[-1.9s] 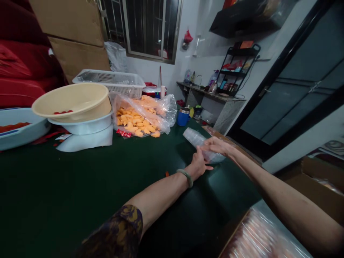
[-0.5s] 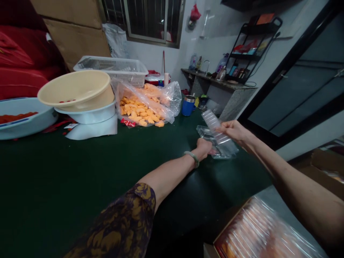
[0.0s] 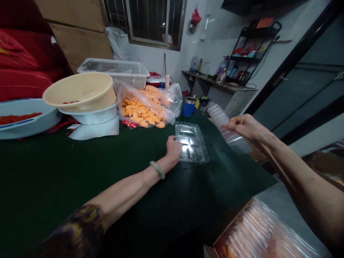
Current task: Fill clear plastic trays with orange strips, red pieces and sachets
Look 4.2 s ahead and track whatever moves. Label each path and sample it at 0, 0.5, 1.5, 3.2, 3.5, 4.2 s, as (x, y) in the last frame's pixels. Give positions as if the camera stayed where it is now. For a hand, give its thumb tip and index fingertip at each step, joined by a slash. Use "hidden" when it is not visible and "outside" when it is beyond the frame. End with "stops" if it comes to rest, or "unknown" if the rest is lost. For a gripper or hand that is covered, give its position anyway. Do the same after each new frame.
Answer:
large stack of clear plastic trays: (228, 129) (209, 140) hidden hidden hidden hidden
small stack of clear plastic trays: (191, 142) (101, 175) outside hidden hidden outside
left hand: (182, 143)/(178, 137) (85, 183)/(86, 175) outside unknown

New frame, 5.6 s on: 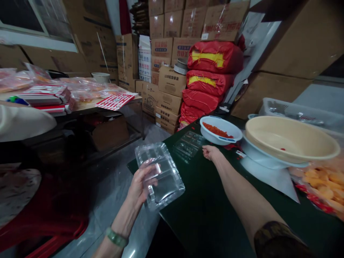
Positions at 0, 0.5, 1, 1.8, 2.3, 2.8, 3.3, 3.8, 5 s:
small stack of clear plastic trays: (160, 176) (177, 195) (159, 195) (132, 212) (201, 228) (204, 215) (187, 198) (195, 211) (214, 245)
clear plastic tray: hidden hidden hidden hidden hidden hidden (226, 174) hidden (209, 156)
left hand: (153, 167)/(153, 160) (152, 172)/(177, 169) (147, 180)/(157, 171) (116, 204)/(129, 185) (169, 194)/(195, 192) (184, 187)/(200, 184) (181, 184)/(178, 174) (184, 187)/(185, 182) (188, 202)/(204, 209)

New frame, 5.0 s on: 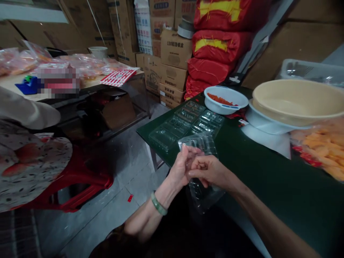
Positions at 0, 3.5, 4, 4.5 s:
small stack of clear plastic trays: (202, 171) (189, 165) (198, 175) (224, 175)
left hand: (183, 144)/(197, 152) (190, 154)/(198, 160) (200, 158)/(206, 163) (228, 164)/(233, 174)

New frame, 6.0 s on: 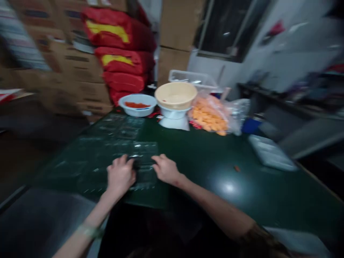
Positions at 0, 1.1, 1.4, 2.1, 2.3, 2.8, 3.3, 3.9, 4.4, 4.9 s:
small stack of clear plastic trays: hidden hidden hidden (306, 151) (249, 157) (191, 163) (173, 161) (165, 168) (181, 169) (161, 170)
clear plastic tray: hidden hidden hidden hidden hidden hidden hidden (196, 157) (196, 154) (204, 165)
left hand: (135, 168)/(136, 163) (283, 162)/(285, 160) unknown
right hand: (158, 166)/(155, 161) (272, 159)/(279, 165) (283, 157)/(292, 164) (313, 156)/(321, 169) (258, 172)/(269, 183) (182, 182)/(187, 186) (164, 177)/(171, 186) (212, 159)/(207, 165) (212, 181)/(210, 186) unknown

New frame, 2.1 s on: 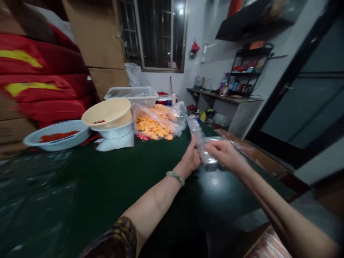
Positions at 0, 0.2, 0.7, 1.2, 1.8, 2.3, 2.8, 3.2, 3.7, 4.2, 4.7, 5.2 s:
small stack of clear plastic trays: (200, 142) (146, 172) (1, 246) outside outside (7, 252) outside outside hidden hidden outside hidden
clear plastic tray: hidden hidden hidden hidden (79, 197) (83, 192) (125, 192) (144, 192) (135, 180) (73, 167) (61, 168) (61, 168)
right hand: (203, 146)/(214, 155) (151, 186)/(167, 194) outside outside (72, 201)/(73, 211) (70, 239)/(67, 250) unknown

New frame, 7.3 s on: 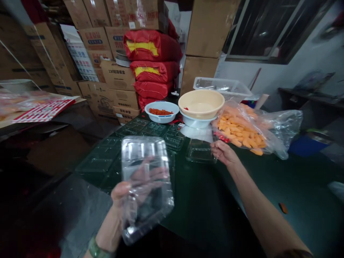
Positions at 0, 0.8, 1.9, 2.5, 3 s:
small stack of clear plastic trays: (146, 186) (249, 236) (249, 236) (245, 221) (260, 226)
clear plastic tray: (202, 149) (244, 210) (228, 201) (197, 145) (208, 153)
left hand: (130, 188)/(157, 160) (220, 171)/(233, 164) (216, 171)/(230, 167) (214, 145)/(197, 134) outside/(244, 196)
right hand: (217, 143)/(219, 147) (232, 194)/(239, 203) (221, 175)/(226, 192) outside/(229, 239) outside/(260, 247)

